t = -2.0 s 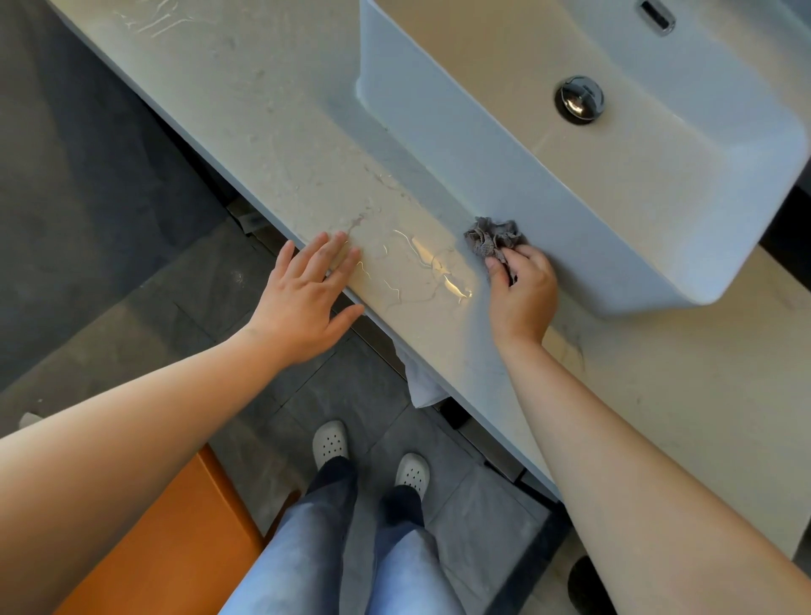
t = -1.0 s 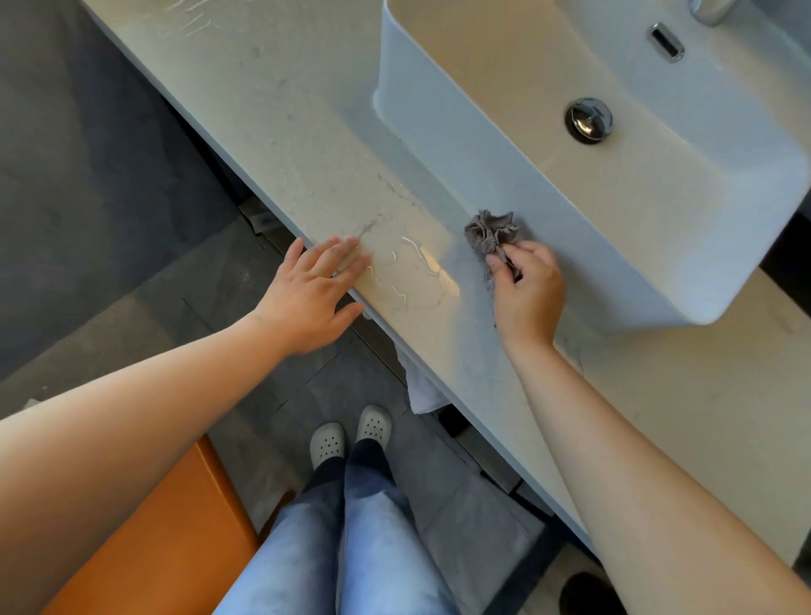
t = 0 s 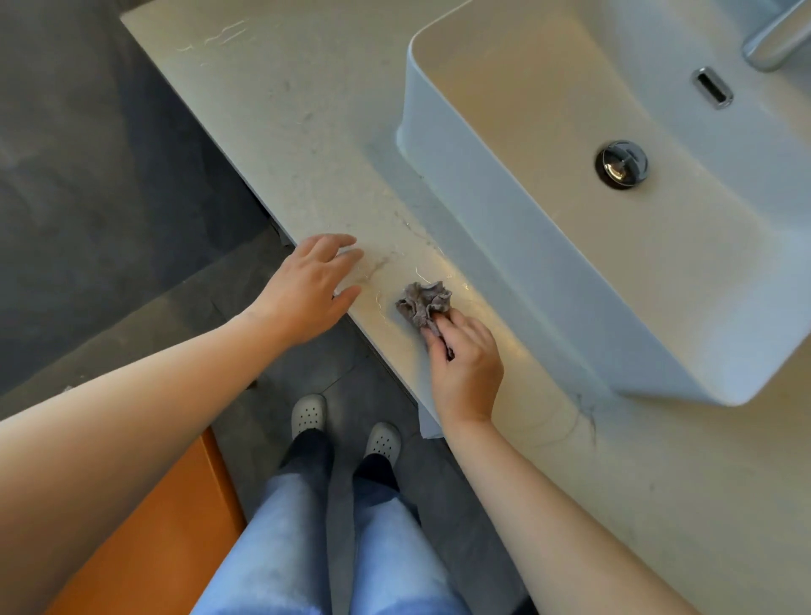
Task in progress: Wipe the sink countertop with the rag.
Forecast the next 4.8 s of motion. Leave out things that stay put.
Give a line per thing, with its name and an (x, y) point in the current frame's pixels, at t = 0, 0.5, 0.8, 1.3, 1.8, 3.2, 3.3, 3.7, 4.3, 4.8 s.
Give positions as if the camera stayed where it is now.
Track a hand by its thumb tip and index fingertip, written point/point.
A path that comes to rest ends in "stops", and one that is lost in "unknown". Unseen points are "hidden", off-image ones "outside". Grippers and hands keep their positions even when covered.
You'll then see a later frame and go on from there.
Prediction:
gray rag: (424, 306) (447, 294) (478, 253) (462, 243) (342, 317) (376, 250) (358, 265) (406, 222) (423, 187) (331, 255)
left hand: (356, 287)/(358, 254) (335, 281)/(325, 220) (333, 284)/(324, 226) (334, 283)/(325, 228) (314, 274)/(325, 230) (304, 245)/(305, 211) (299, 245)/(299, 204) (294, 237)/(293, 190) (296, 241)/(293, 192) (285, 234)/(292, 196)
right hand: (428, 333)/(434, 321) (446, 320)/(455, 302) (476, 279)/(486, 271) (454, 267)/(462, 260) (353, 338)/(355, 321) (380, 275)/(383, 265) (365, 290)/(365, 278) (410, 239)/(408, 240) (420, 207)/(430, 200) (335, 283)/(341, 265)

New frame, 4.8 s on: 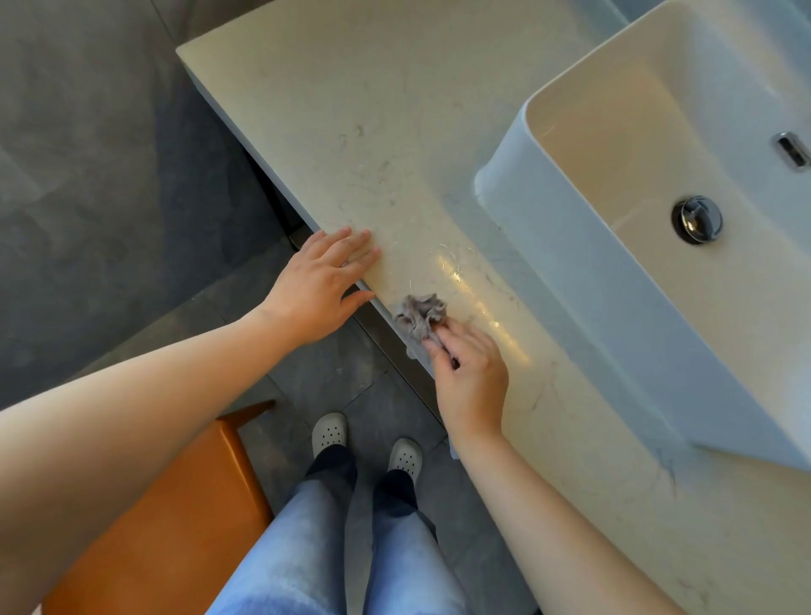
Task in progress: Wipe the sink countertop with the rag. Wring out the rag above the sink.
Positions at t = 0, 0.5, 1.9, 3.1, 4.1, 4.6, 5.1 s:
gray rag: (421, 317) (499, 253) (476, 205) (387, 291) outside outside outside
left hand: (369, 294)/(373, 252) (364, 289)/(372, 252) (336, 262)/(335, 216) (322, 254)/(327, 233) outside/(805, 97) outside outside
right hand: (427, 347)/(430, 328) (501, 276)/(508, 264) (480, 226)/(486, 218) (406, 299)/(393, 290) outside outside outside

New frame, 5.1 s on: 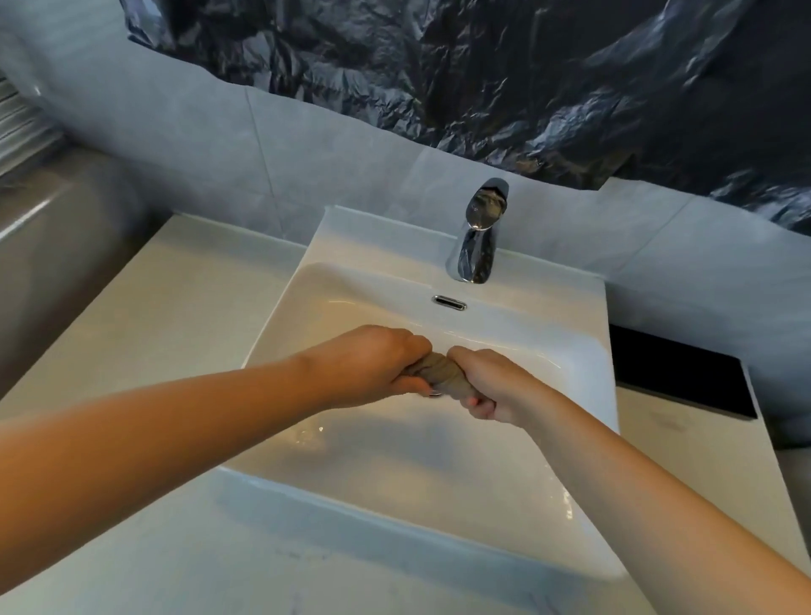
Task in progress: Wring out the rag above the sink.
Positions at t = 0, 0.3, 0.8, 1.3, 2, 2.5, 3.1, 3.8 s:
gray rag: (442, 374) (442, 378) (437, 389) (460, 370) (479, 382) (465, 377) (480, 372) (489, 396)
left hand: (435, 385)/(420, 367) (434, 375)/(413, 387) (435, 413)/(427, 388) (450, 376)/(451, 349) (477, 382)/(448, 402) (461, 396)/(444, 374) (468, 372)/(468, 350) (474, 396)/(473, 372)
right hand: (444, 357)/(443, 377) (476, 363)/(466, 325) (454, 359)/(439, 399) (467, 369)/(471, 390) (503, 378)/(491, 344) (487, 347)/(491, 387) (490, 360)/(485, 387) (496, 390)/(499, 416)

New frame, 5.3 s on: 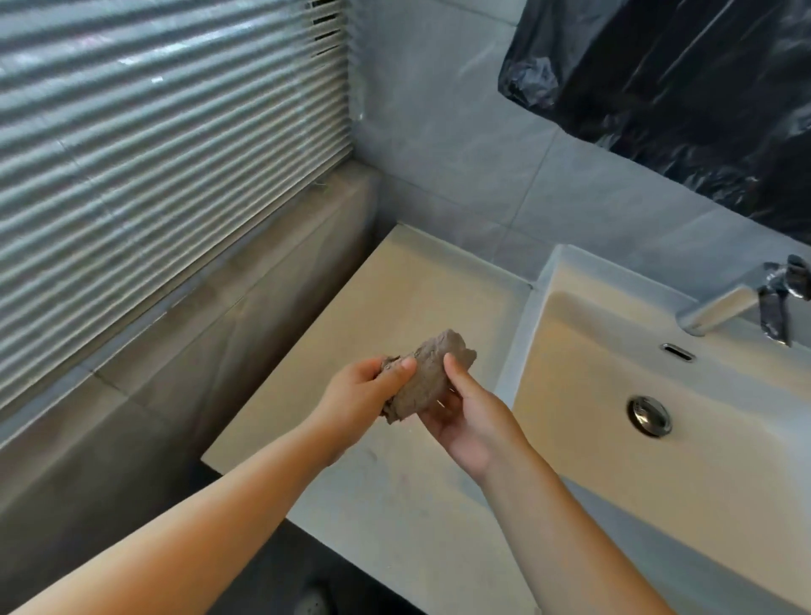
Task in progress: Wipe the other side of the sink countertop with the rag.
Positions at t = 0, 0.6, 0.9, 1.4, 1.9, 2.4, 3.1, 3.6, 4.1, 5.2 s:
gray rag: (427, 374) (479, 307) (490, 293) (484, 280) (495, 275) (502, 272) (481, 273) (496, 272) (457, 270) (444, 276)
left hand: (413, 359)/(414, 385) (380, 307)/(372, 325) (381, 285)/(374, 296) (396, 267)/(396, 272) (409, 266)/(413, 264) (395, 280)/(398, 270) stops
right hand: (446, 354)/(423, 359) (488, 282)/(492, 298) (497, 282)/(497, 290) (482, 269)/(481, 271) (485, 291)/(502, 282) (513, 281)/(517, 273) (488, 283)/(486, 272) (502, 284)/(506, 273) (466, 279)/(462, 272) (452, 284)/(446, 275)

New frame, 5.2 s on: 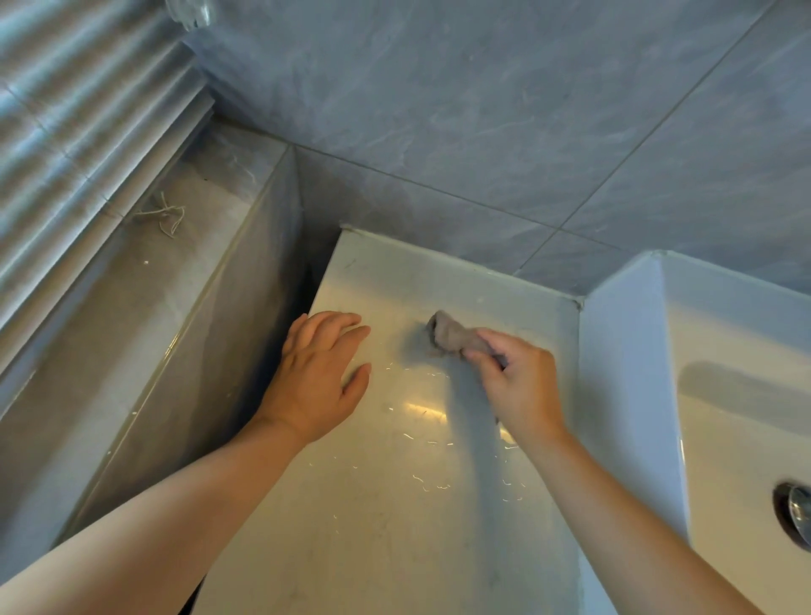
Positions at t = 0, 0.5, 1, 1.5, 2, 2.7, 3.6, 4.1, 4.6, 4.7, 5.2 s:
gray rag: (455, 337) (445, 271) (403, 355) (401, 257) (374, 335) (354, 249) (324, 238) (296, 313) (296, 370) (331, 321) (308, 374)
left hand: (366, 365)/(364, 333) (366, 364)/(364, 333) (315, 386)/(293, 339) (319, 387)/(293, 339) (314, 392)/(293, 345) (318, 422)/(300, 366) (316, 422)/(300, 366) (293, 454)/(284, 407) (292, 508)/(268, 445) (288, 511)/(268, 446) (289, 514)/(268, 447)
right hand: (473, 352)/(459, 338) (458, 286)/(460, 268) (424, 368)/(408, 350) (417, 270)/(414, 253) (394, 347)/(382, 330) (371, 262)/(363, 249) (335, 248)/(332, 231) (315, 323)/(309, 306) (320, 374)/(301, 364) (348, 333)/(334, 317) (327, 384)/(312, 370)

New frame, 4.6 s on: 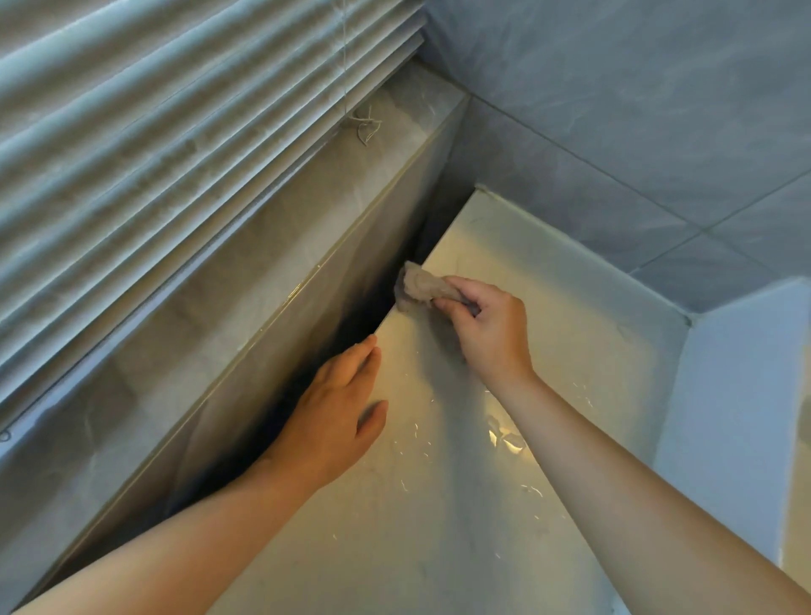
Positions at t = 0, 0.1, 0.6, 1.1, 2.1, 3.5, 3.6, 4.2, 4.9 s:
gray rag: (422, 288) (462, 256) (425, 297) (526, 267) (583, 306) (617, 362) (608, 375) (652, 452) (573, 457)
left hand: (389, 400)/(377, 346) (387, 400)/(376, 348) (387, 403)/(377, 347) (386, 404)/(376, 347) (414, 453)/(408, 401) (411, 460)/(403, 404) (411, 461)/(403, 405) (409, 464)/(403, 405) (405, 468)/(401, 407)
right hand: (441, 298)/(428, 284) (474, 270)/(466, 253) (440, 311)/(430, 296) (534, 283)/(526, 269) (591, 327)/(585, 312) (627, 393)/(624, 387) (618, 405)/(617, 396) (655, 461)/(669, 438) (563, 476)/(578, 459)

